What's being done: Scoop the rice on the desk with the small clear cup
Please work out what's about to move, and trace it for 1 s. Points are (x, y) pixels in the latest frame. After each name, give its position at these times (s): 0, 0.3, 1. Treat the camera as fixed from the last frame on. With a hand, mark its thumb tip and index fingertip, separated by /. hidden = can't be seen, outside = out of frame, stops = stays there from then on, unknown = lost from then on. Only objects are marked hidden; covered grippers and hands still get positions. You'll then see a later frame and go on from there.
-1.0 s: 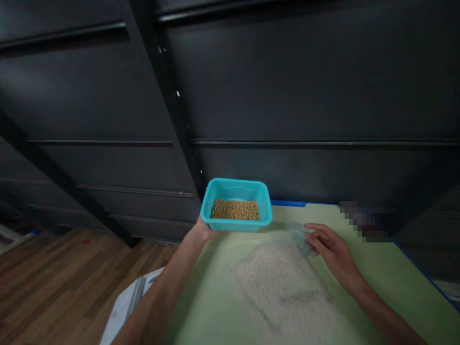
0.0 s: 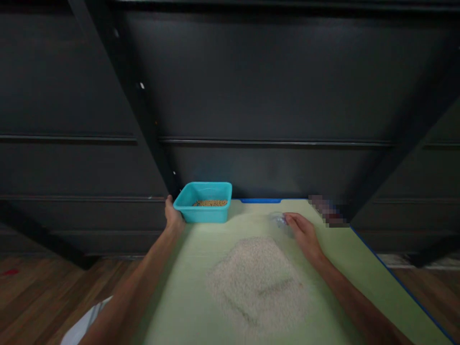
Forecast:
small clear cup: (281, 223) (284, 220) (267, 218)
right hand: (287, 216)/(284, 217) (289, 211)/(286, 217) (274, 211)/(269, 218)

